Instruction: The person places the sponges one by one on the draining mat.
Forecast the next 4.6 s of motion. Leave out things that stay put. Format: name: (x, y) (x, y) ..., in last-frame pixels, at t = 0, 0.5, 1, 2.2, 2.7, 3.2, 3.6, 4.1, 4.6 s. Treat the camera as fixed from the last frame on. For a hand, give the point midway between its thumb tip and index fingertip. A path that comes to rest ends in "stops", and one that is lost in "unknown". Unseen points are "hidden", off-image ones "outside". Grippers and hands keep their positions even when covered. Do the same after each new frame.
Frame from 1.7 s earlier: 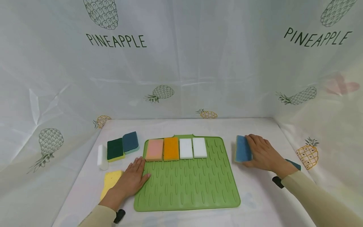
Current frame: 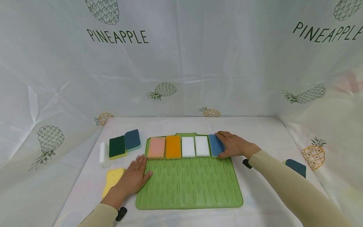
dark blue and yellow sponge: (296, 169) (296, 169) (296, 169) (296, 169) (295, 176) (293, 174) (288, 171) (268, 157) (248, 145)
right hand: (219, 146) (219, 146) (227, 143) (299, 170) (302, 177) (297, 177) (297, 172) (276, 158) (254, 147)

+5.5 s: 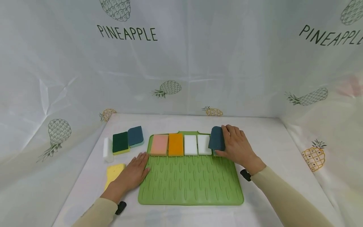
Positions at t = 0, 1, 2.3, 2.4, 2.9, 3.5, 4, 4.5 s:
dark blue and yellow sponge: (217, 139) (169, 166) (154, 178) stops
right hand: (222, 141) (170, 168) (154, 179) (157, 176) (212, 151) (236, 156) (233, 159) (233, 159)

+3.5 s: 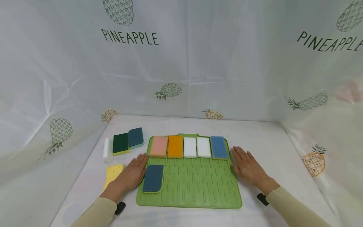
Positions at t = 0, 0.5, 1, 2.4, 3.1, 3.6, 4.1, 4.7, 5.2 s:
yellow sponge: (113, 175) (113, 175) (115, 179) (113, 178) (146, 156) (173, 170) (175, 177) stops
left hand: (146, 165) (142, 162) (114, 174) (111, 180) (145, 159) (173, 171) (176, 178) stops

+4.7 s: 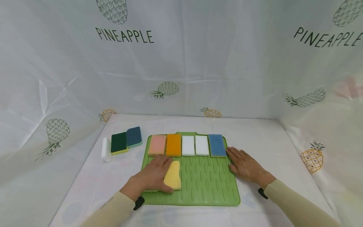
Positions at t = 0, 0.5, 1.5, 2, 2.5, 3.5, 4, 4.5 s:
dark blue and teal sponge: (134, 137) (134, 137) (134, 137) (135, 136) (136, 136) (135, 136) (136, 134) (146, 134)
left hand: (173, 177) (173, 176) (135, 140) (132, 137) (133, 136) (132, 138) (133, 136) (144, 135)

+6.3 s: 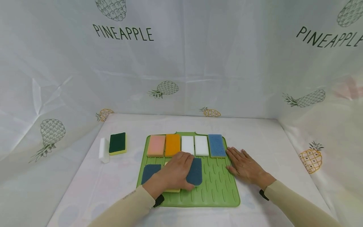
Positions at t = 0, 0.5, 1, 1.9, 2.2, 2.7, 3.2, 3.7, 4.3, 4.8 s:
green and yellow sponge: (117, 144) (117, 144) (117, 144) (117, 144) (117, 144) (119, 143) (118, 144) (118, 145) (121, 139) (127, 135)
left hand: (195, 173) (194, 177) (192, 178) (181, 162) (146, 141) (115, 143) (113, 143) (114, 146) (114, 143) (121, 137)

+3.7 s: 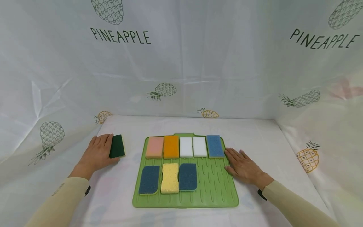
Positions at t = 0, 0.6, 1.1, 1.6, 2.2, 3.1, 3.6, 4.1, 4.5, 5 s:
green and yellow sponge: (117, 146) (119, 141) (125, 137) (147, 135) (186, 147) (213, 174) (209, 175) (207, 176) stops
left hand: (112, 148) (113, 144) (119, 139) (144, 137) (183, 150) (213, 176) (209, 178) (207, 178) (206, 179) (203, 168)

